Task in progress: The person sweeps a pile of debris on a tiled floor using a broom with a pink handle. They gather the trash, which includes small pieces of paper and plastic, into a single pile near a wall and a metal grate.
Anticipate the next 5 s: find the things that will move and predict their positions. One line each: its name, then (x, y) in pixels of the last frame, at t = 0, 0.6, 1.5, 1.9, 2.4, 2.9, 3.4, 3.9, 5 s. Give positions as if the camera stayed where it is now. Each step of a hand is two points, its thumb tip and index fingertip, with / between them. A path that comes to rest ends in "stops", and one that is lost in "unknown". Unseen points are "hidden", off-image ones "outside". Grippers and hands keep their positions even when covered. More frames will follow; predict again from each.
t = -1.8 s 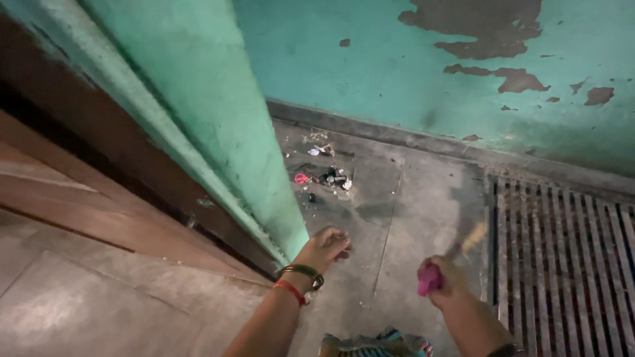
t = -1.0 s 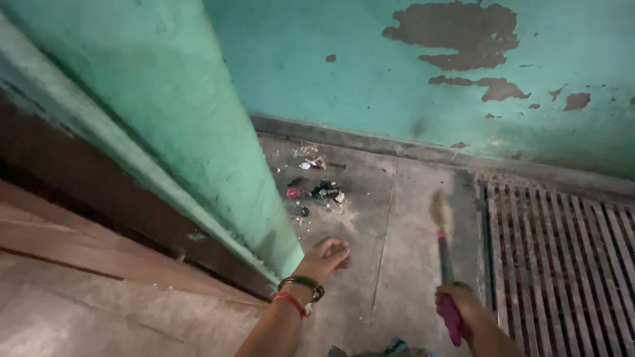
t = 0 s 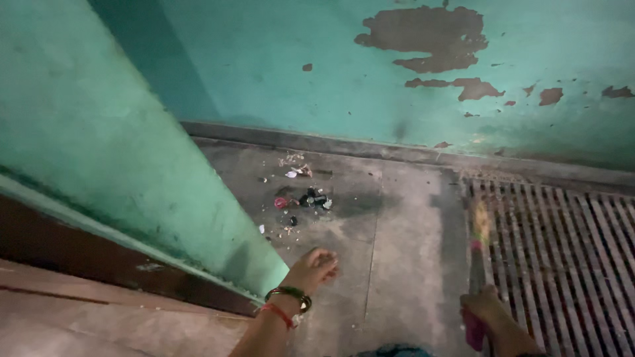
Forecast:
broom with pink handle: (477, 270) (455, 247) (495, 221) (501, 221) (489, 208) (490, 193) (483, 194) (446, 200) (429, 195)
left hand: (333, 259)/(332, 260) (393, 238)/(391, 235) (448, 211)/(445, 212) (445, 213)/(441, 215) (449, 200)/(444, 200) (435, 216)/(426, 217) (429, 206)/(424, 207) (392, 202)/(387, 204) (365, 191)/(364, 192)
right hand: (455, 297)/(464, 285) (472, 286)/(472, 269) (504, 248)/(502, 241) (505, 247)/(505, 249) (489, 230)/(488, 237) (487, 214)/(488, 215) (487, 216)/(488, 224) (474, 227)/(472, 213) (459, 218)/(455, 212)

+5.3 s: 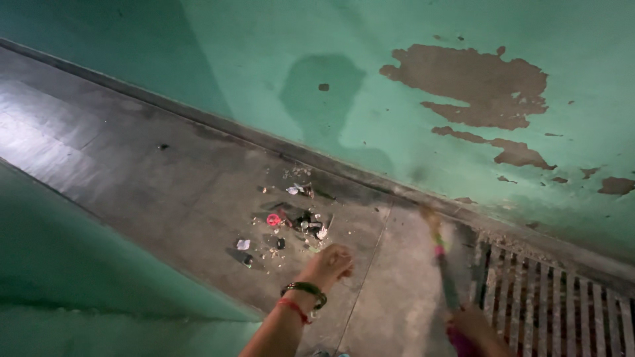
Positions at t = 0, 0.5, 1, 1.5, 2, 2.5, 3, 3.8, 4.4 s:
broom with pink handle: (446, 280) (399, 262) (398, 275) (367, 246) (425, 210) (459, 168) (448, 130) (450, 136) (452, 147)
left hand: (350, 259)/(349, 256) (322, 267)/(322, 264) (325, 267)/(324, 265) (343, 260)/(340, 256) (400, 220)/(396, 220) (425, 180)/(419, 185) (414, 145)/(408, 148) (417, 145)/(411, 145) (419, 153)/(414, 153)
right hand: (449, 309)/(449, 312) (403, 293)/(408, 284) (403, 307)/(406, 310) (408, 286)/(394, 261) (487, 215)/(474, 210) (495, 168)/(478, 158) (485, 125)/(475, 122) (491, 133)/(480, 130) (493, 144)/(481, 143)

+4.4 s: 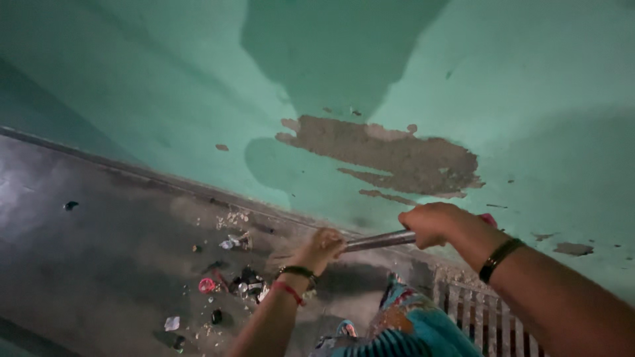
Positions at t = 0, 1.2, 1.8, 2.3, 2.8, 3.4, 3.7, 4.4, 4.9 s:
broom with pink handle: (380, 240) (413, 291) outside outside outside outside outside outside (345, 332)
left hand: (346, 240)/(343, 235) (367, 310)/(364, 299) outside outside outside outside outside outside outside
right hand: (428, 238)/(415, 231) (466, 333)/(465, 315) outside outside outside outside outside outside (361, 278)/(358, 274)

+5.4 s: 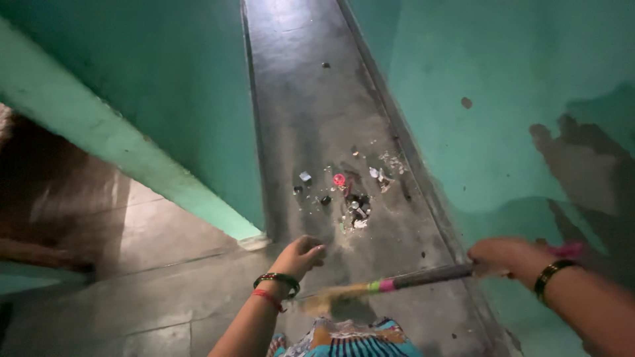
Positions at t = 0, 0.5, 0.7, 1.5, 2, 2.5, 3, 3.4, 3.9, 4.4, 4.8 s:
broom with pink handle: (432, 276) (443, 203) (460, 210) (461, 200) (488, 247) (472, 202) (479, 218) (439, 223) (433, 200) (387, 216) (410, 180)
pile of paper and plastic debris: (353, 194) (370, 185) (372, 180) (391, 159) (393, 149) (393, 149) (393, 149) (393, 149) (375, 139) (358, 116) (359, 129)
left hand: (321, 247)/(321, 245) (324, 248)/(323, 247) (329, 244)/(327, 242) (336, 245)/(335, 244) (353, 236)/(351, 234) (347, 238)/(345, 236) (348, 237)/(346, 235) (334, 228)/(333, 228) (315, 190)/(316, 190) (301, 154)/(302, 156) (296, 151)/(297, 152)
right hand: (480, 274)/(485, 269) (475, 223)/(484, 220) (508, 223)/(512, 223) (498, 222)/(506, 216) (546, 236)/(538, 226) (517, 216)/(517, 208) (515, 225)/(516, 218) (483, 233)/(483, 225) (467, 217)/(472, 212) (429, 220)/(433, 216) (445, 202)/(453, 199)

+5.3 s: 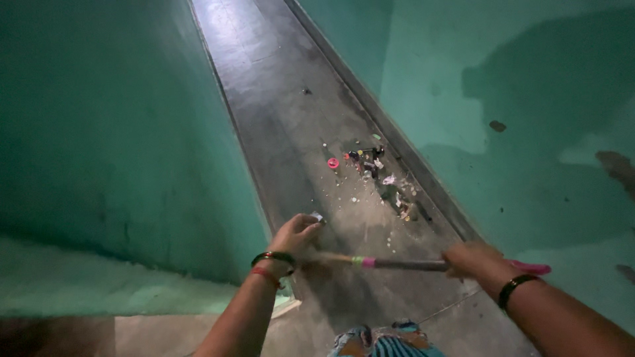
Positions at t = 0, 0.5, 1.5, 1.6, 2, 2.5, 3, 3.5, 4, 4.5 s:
broom with pink handle: (412, 265) (393, 241) (406, 263) (419, 245) (436, 247) (420, 223) (406, 208) (357, 231) (382, 204) (415, 232)
left hand: (318, 225)/(315, 222) (308, 212)/(307, 212) (327, 206)/(326, 205) (331, 206)/(329, 206) (343, 201)/(341, 201) (334, 175)/(334, 176) (318, 149)/(319, 155) (317, 149)/(318, 155) (314, 149)/(315, 150) (324, 166)/(323, 169)
right hand: (448, 276)/(447, 268) (434, 257)/(433, 252) (443, 280)/(444, 270) (456, 266)/(457, 261) (481, 261)/(479, 256) (459, 245)/(462, 239) (432, 232)/(437, 224) (385, 239)/(386, 233) (413, 229)/(416, 223) (453, 251)/(458, 247)

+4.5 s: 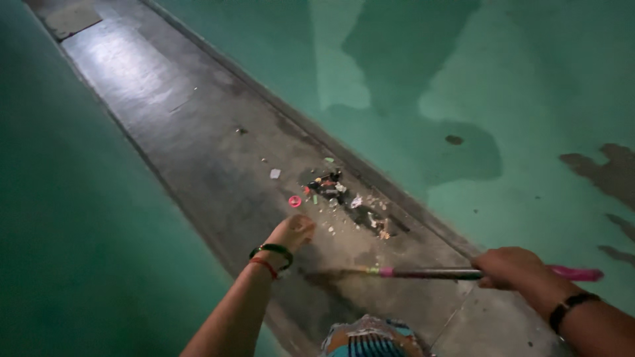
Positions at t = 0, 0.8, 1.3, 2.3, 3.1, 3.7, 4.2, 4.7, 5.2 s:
broom with pink handle: (437, 274) outside outside outside (368, 324) outside (327, 356) outside outside
pile of paper and plastic debris: (340, 197) (340, 197) (340, 197) (353, 217) (346, 198) (331, 194) (333, 196) stops
left hand: (314, 225)/(313, 227) (479, 243)/(471, 238) (502, 312)/(502, 303) (435, 247)/(443, 245) (414, 202)/(421, 203) (406, 223)/(414, 224) (407, 234)/(415, 234) (399, 243)/(408, 243) (395, 238)/(406, 239)
right hand: (485, 287)/(486, 279) outside outside outside outside outside outside outside outside

